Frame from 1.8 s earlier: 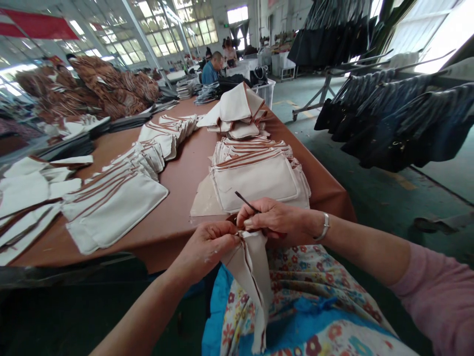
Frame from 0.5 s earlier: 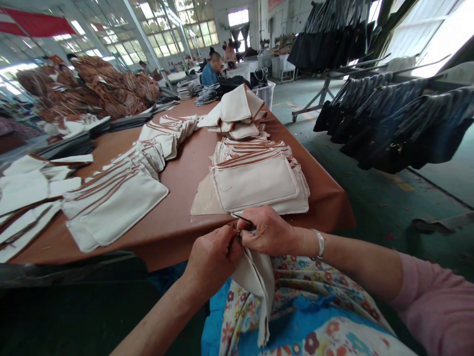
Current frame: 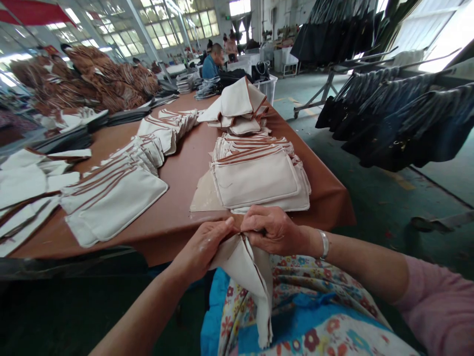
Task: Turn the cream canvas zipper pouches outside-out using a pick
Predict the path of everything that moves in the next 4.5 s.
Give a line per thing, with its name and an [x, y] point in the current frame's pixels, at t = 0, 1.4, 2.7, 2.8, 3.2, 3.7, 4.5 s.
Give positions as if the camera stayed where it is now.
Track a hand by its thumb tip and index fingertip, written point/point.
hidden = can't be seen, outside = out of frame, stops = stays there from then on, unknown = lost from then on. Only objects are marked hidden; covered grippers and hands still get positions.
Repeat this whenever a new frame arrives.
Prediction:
thin metal pick: hidden [251, 203] hidden hidden [296, 125] [320, 123] [266, 161]
cream canvas zipper pouch: [252, 277] [256, 274] [208, 88] [225, 92] [237, 114] stops
cream canvas zipper pouch: [256, 181] [256, 181] [256, 181] [256, 181] [254, 178] [267, 183] [239, 243]
right hand: [250, 235]/[244, 239] [242, 229]/[251, 235] [235, 52]/[237, 61] [248, 75]/[249, 81] [283, 133]/[283, 136] [301, 130]/[299, 133] [266, 167]/[260, 165]

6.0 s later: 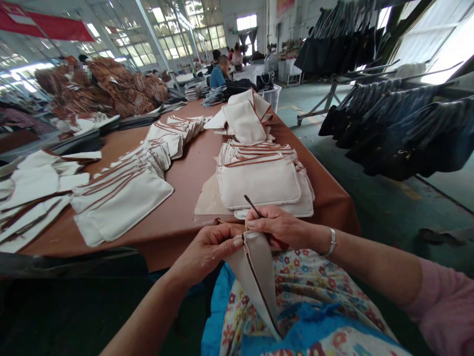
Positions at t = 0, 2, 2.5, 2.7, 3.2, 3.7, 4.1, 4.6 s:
thin metal pick: [254, 207] hidden [260, 204] [253, 208] [266, 200] [262, 201] [260, 202] [255, 214]
cream canvas zipper pouch: [256, 277] [222, 240] [257, 282] [257, 280] [253, 262] [225, 301] [231, 286] [248, 282]
left hand: [244, 241]/[242, 250] [240, 255]/[236, 259] [246, 246]/[238, 251] [252, 246]/[241, 247] [215, 246]/[213, 256] [224, 263]/[220, 272] [207, 271]/[214, 263] [251, 257]/[244, 252]

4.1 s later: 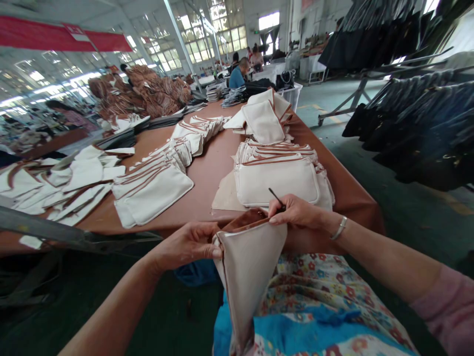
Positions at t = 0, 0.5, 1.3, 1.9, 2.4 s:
thin metal pick: [277, 199] [272, 209] [274, 204] [274, 206] [277, 217]
cream canvas zipper pouch: [247, 272] [264, 270] [265, 260] [265, 264] [266, 271]
left hand: [227, 255]/[232, 250] [268, 247]/[261, 243] [267, 229]/[263, 237] [264, 226]/[263, 239] [266, 234]/[261, 243]
right hand: [271, 223]/[269, 221] [265, 234]/[267, 231] [266, 222]/[270, 226] [268, 230]/[269, 232] [269, 233]/[266, 235]

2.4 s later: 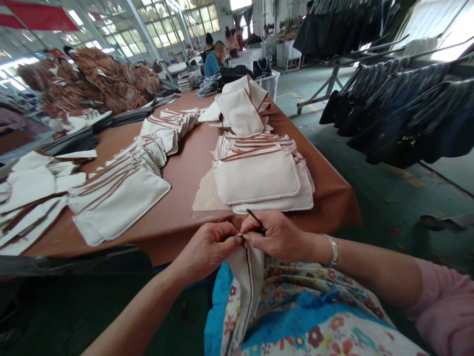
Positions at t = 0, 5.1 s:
left hand: [245, 241]/[242, 249] [205, 195]/[200, 195]

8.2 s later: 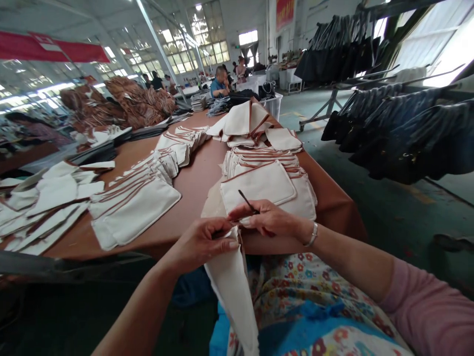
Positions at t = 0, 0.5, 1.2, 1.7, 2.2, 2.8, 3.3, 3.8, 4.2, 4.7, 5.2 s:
thin metal pick: [248, 202] [251, 220] [249, 208] [246, 205] [257, 207] [263, 234] [257, 209] [265, 199] [238, 225] [264, 208] [260, 210]
cream canvas zipper pouch: [233, 284] [244, 279] [246, 282] [256, 280] [255, 276] [258, 279] [263, 279] [262, 260] [233, 297] [253, 269] [261, 270]
left hand: [242, 245]/[236, 245] [245, 231]/[241, 239] [246, 236]/[240, 245] [244, 231]/[244, 242] [246, 232]/[244, 242] [250, 234]/[243, 245] [252, 235]/[245, 247] unknown
right hand: [245, 224]/[232, 217] [249, 230]/[248, 232] [250, 228]/[250, 230] [250, 233]/[248, 231] [251, 231]/[246, 231] [257, 239]/[252, 239] [250, 234]/[258, 237] [259, 214]/[260, 212] [236, 254]/[231, 241] [260, 228]/[256, 223] [254, 233]/[259, 236]

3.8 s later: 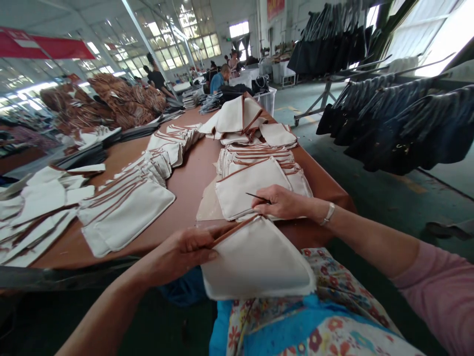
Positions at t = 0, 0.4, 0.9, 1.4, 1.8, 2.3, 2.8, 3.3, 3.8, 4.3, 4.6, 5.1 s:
thin metal pick: [258, 198] [231, 226] [258, 208] [254, 210] [254, 210] [268, 228] [272, 212] [266, 217] [259, 214] [283, 177] [293, 161] [306, 142]
cream canvas zipper pouch: [258, 262] [228, 302] [248, 271] [256, 272] [257, 271] [256, 274] [256, 271] [265, 278] [260, 240] [286, 81] [272, 108] [271, 119]
right hand: [252, 214]/[254, 212] [230, 257]/[225, 244] [255, 229]/[251, 223] [248, 235]/[253, 237] [249, 241]/[252, 237] [257, 239]/[256, 245] [260, 230]/[256, 235] [255, 239]/[263, 247] [258, 239]/[254, 225] [297, 55]/[290, 62] [280, 106]/[280, 110] [291, 147]/[290, 148]

